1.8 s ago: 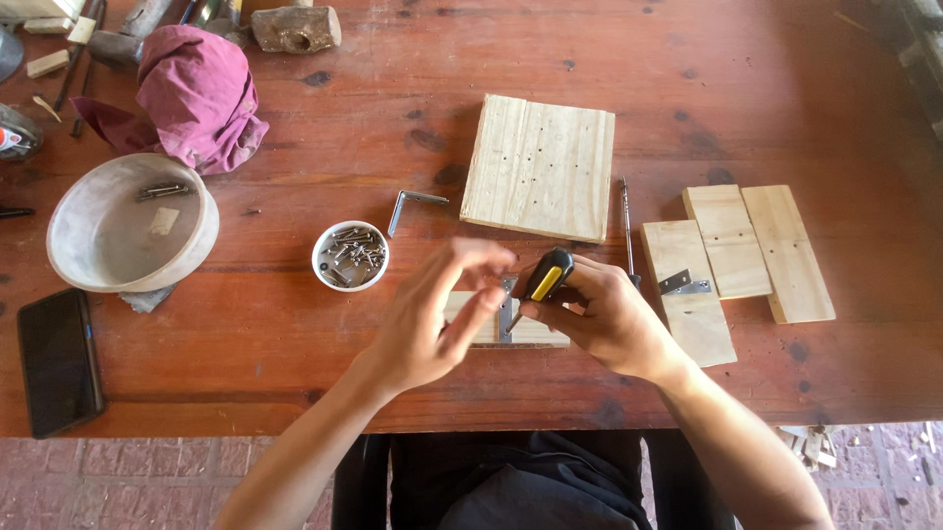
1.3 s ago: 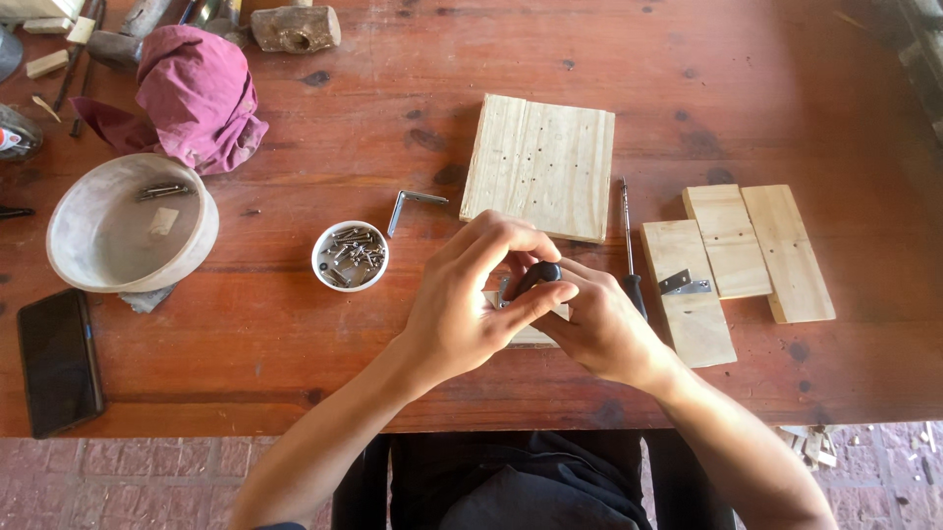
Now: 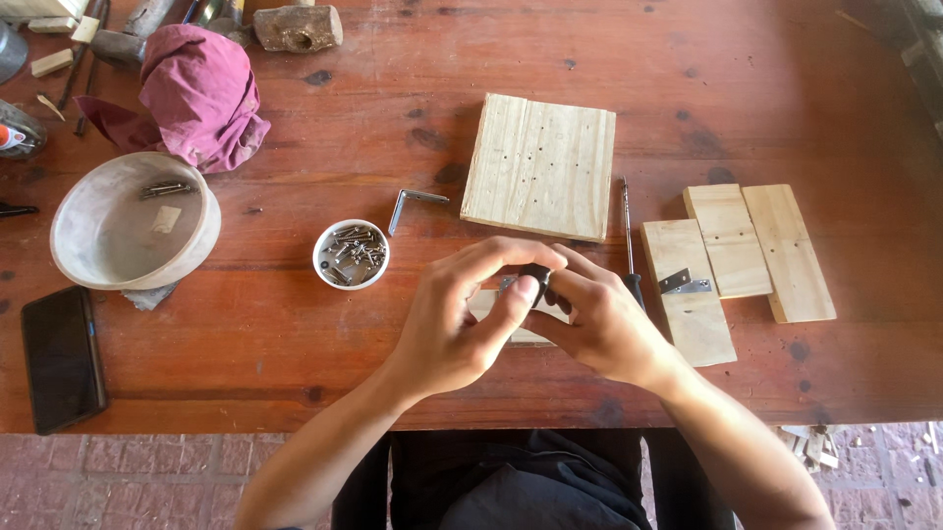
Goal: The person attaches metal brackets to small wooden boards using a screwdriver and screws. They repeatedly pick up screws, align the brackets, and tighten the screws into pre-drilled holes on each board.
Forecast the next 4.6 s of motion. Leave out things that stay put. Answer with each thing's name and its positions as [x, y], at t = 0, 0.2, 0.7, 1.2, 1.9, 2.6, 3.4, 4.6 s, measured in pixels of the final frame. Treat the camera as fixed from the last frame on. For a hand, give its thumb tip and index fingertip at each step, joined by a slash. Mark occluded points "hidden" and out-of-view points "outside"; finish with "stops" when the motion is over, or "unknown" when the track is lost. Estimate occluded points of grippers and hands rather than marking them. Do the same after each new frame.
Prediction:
black and yellow screwdriver: [530, 286] [518, 292] [539, 302] [527, 297] [534, 291] [533, 294] [527, 281] [507, 292]
left hand: [534, 279]/[558, 256] [545, 291]/[541, 241] [564, 311]/[561, 273] [559, 309]/[535, 265] [551, 298]/[547, 265] [533, 283]/[559, 273] [538, 284]/[542, 245] [526, 269]/[533, 248]
right hand: [510, 314]/[542, 301] [502, 308]/[522, 295] [533, 314]/[539, 305] [513, 316]/[532, 286] [509, 314]/[532, 287] [500, 316]/[510, 296] [499, 303]/[507, 254] [478, 318]/[492, 290]

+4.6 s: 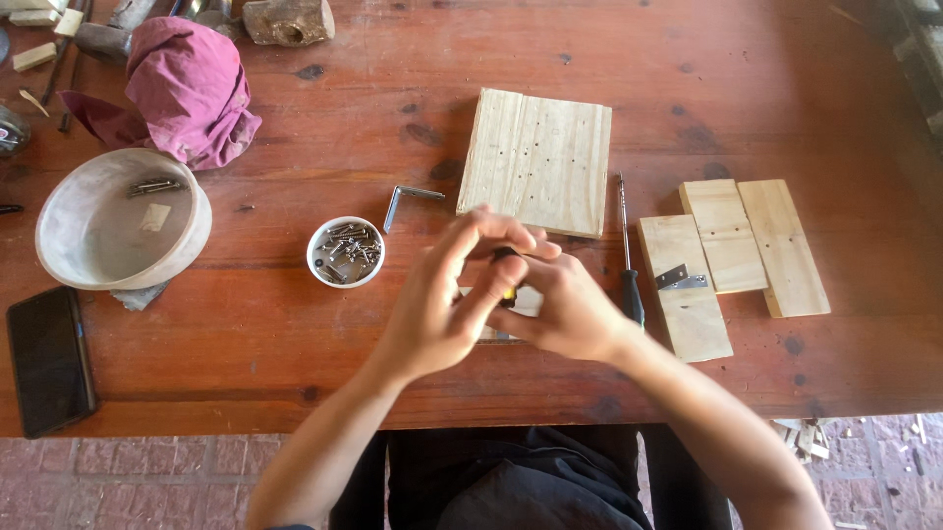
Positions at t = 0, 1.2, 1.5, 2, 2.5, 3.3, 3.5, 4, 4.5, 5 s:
black and yellow screwdriver: [505, 287] [537, 293] [534, 283] [514, 280] [536, 291] [547, 304] [548, 325] [561, 357] [572, 371] [581, 292]
small wooden board with metal bracket: [501, 315] [501, 315] [501, 315] [501, 315] [501, 315] [501, 315] [501, 315] [500, 305] [494, 305] [492, 233]
small metal screw: hidden hidden hidden hidden hidden [505, 328] [504, 327] [502, 323] [494, 324] [502, 243]
left hand: [525, 264]/[532, 242] [529, 267]/[550, 262] [572, 294]/[546, 260] [507, 254]/[542, 248] [541, 270]/[578, 272] [511, 269]/[528, 229] [478, 308]/[483, 251] [485, 344]/[482, 278] [496, 317]/[479, 277] [494, 237]/[479, 227]
right hand: [476, 313]/[489, 284] [492, 319]/[513, 288] [487, 291]/[515, 284] [486, 301]/[521, 280] [506, 307]/[492, 278] [527, 329]/[523, 298] [529, 346]/[543, 319] [552, 381]/[553, 347] [567, 399]/[566, 361] [614, 338]/[598, 286]

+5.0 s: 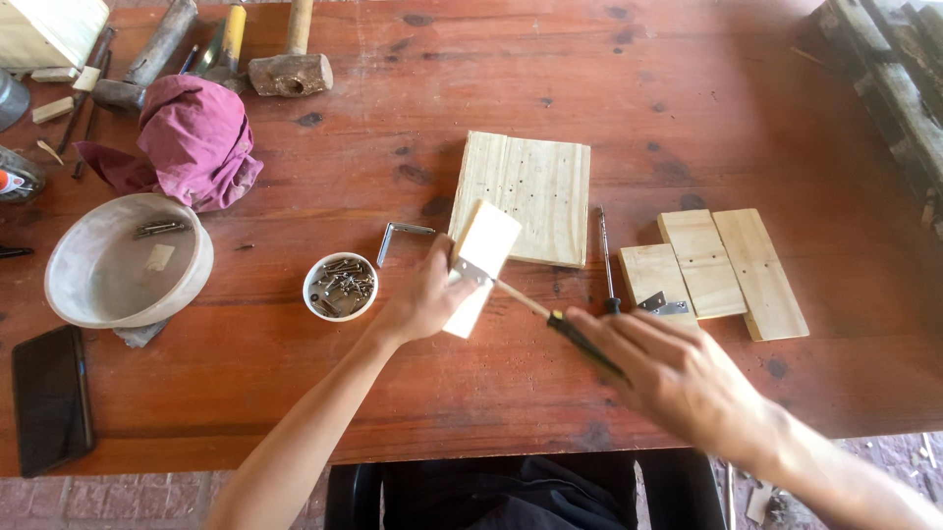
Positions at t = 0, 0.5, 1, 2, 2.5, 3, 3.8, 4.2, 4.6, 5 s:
black and yellow screwdriver: [561, 324] [557, 285] [559, 285] [555, 287] [560, 277] [555, 275] [557, 280] [556, 276] [547, 280] [558, 273]
left hand: [481, 272]/[467, 263] [473, 270]/[456, 241] [470, 271]/[458, 244] [472, 273]/[461, 249] stops
right hand: [596, 367]/[576, 317] [587, 298]/[578, 293] [564, 289]/[573, 315] [571, 323]/[575, 295] [557, 291]/[568, 312] [586, 276]/[587, 274] [559, 286]/[566, 312] [587, 293]/[585, 282] [580, 289]/[583, 287] [553, 281]/[580, 303]

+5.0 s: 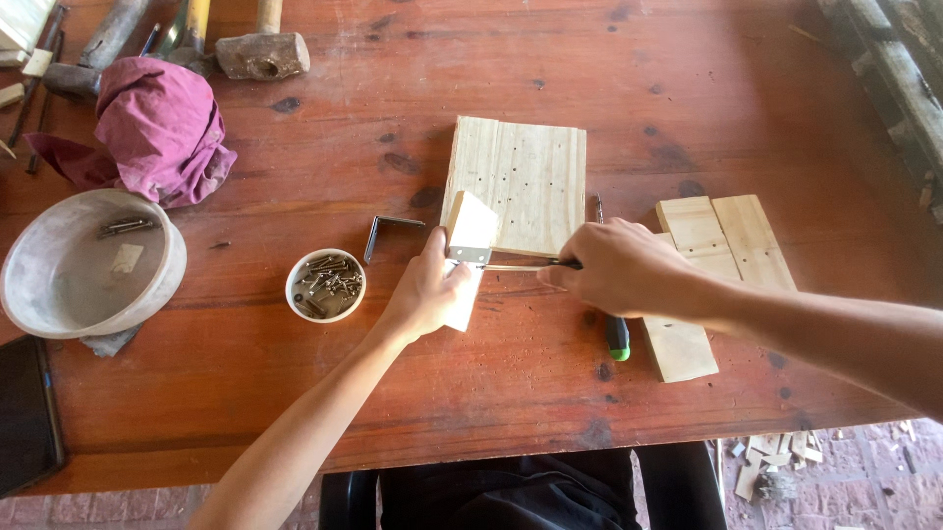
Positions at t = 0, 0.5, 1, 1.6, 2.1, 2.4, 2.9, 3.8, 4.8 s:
black and yellow screwdriver: [558, 268] [551, 265] [557, 280] [555, 276] [589, 274] [564, 275] [557, 281] stops
small wooden board with metal bracket: [467, 261] [462, 258] [465, 260] [464, 261] [470, 288] [482, 323] [484, 322] [477, 326] [484, 327]
small metal screw: [480, 266] [477, 264] [476, 264] [474, 266] [482, 294] [491, 341] [492, 336] hidden hidden
left hand: [468, 266]/[460, 238] [470, 264]/[458, 241] [472, 262]/[462, 240] [475, 262]/[467, 241] [479, 293]/[483, 259] [493, 338]/[510, 284] [488, 330]/[500, 285] [340, 300]/[335, 289] [490, 332]/[487, 323]
right hand: [552, 276]/[581, 299] [582, 283]/[590, 273] [562, 288]/[564, 312] [555, 283]/[571, 310] [604, 309]/[602, 272] [589, 320]/[584, 264] [584, 317]/[578, 265] [456, 366]/[449, 332] [495, 334]/[495, 316]

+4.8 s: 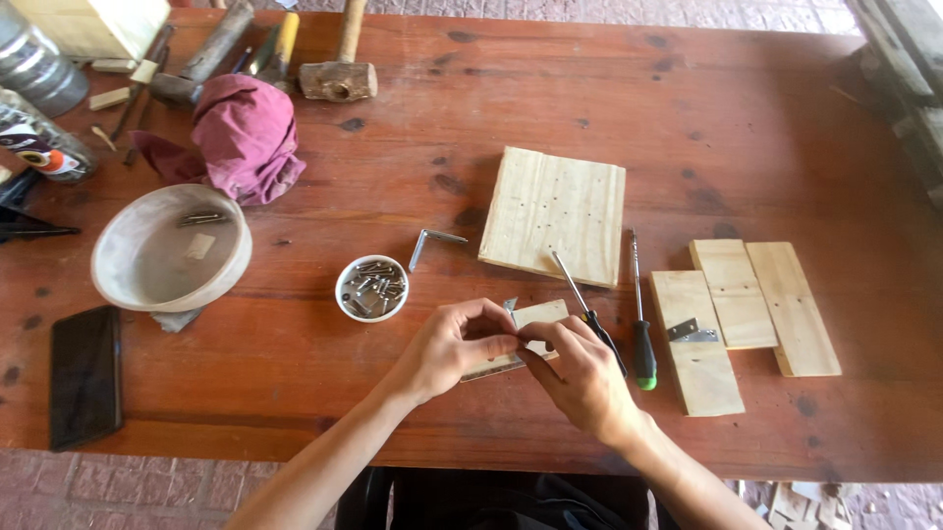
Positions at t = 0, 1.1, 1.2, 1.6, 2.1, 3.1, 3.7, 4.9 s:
black and yellow screwdriver: [588, 312] [588, 312] [588, 312] [588, 312] [590, 309] [565, 292] [548, 286] [536, 263]
small metal screw: [520, 340] [502, 317] [502, 317] [503, 322] [509, 322] [507, 325] [501, 325] hidden
left hand: [521, 346]/[518, 337] [493, 328]/[497, 317] [492, 330]/[498, 319] [495, 325]/[500, 317] [503, 331]/[503, 320] [508, 328]/[503, 324] [508, 328]/[502, 323] [550, 258]/[555, 237]
right hand: [524, 349]/[526, 332] [508, 324]/[510, 322] [509, 323]/[513, 320] [506, 324]/[521, 319] [592, 371]/[607, 319] [569, 283]/[587, 255] [535, 291]/[552, 246] [507, 299]/[539, 293]

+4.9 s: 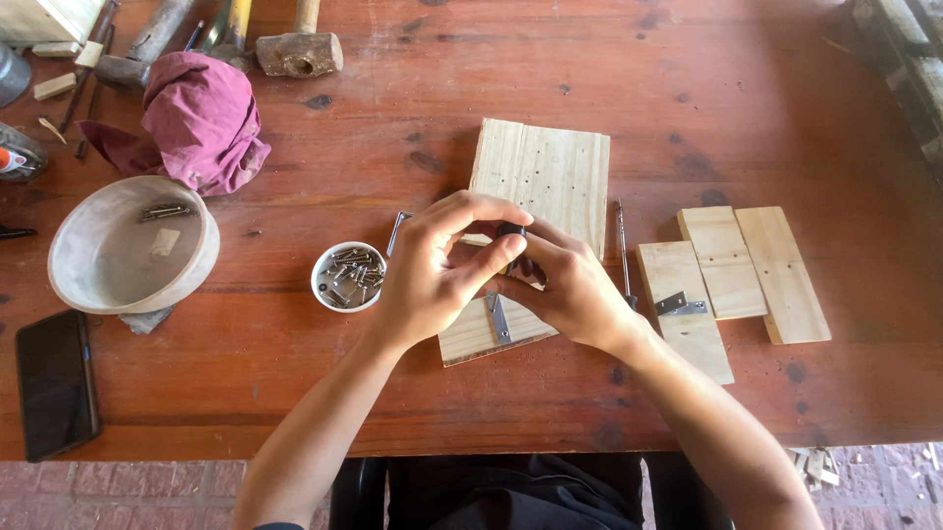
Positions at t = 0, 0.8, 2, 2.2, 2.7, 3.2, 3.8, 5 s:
black and yellow screwdriver: [510, 244] [507, 256] [498, 253] [510, 255] [488, 256] [507, 270] [515, 258] [507, 272]
left hand: [523, 239]/[528, 215] [515, 249]/[518, 229] [526, 257]/[515, 219] [529, 255]/[501, 189] [527, 272]/[511, 241] [521, 271]/[519, 236] [531, 266]/[534, 223] [499, 257]/[533, 260]
right hand: [483, 283]/[516, 275] [491, 295]/[522, 278] [480, 285]/[514, 267] [472, 286]/[508, 255] [478, 284]/[513, 269] [488, 303]/[513, 296] [486, 304]/[480, 250] [478, 305]/[493, 292]

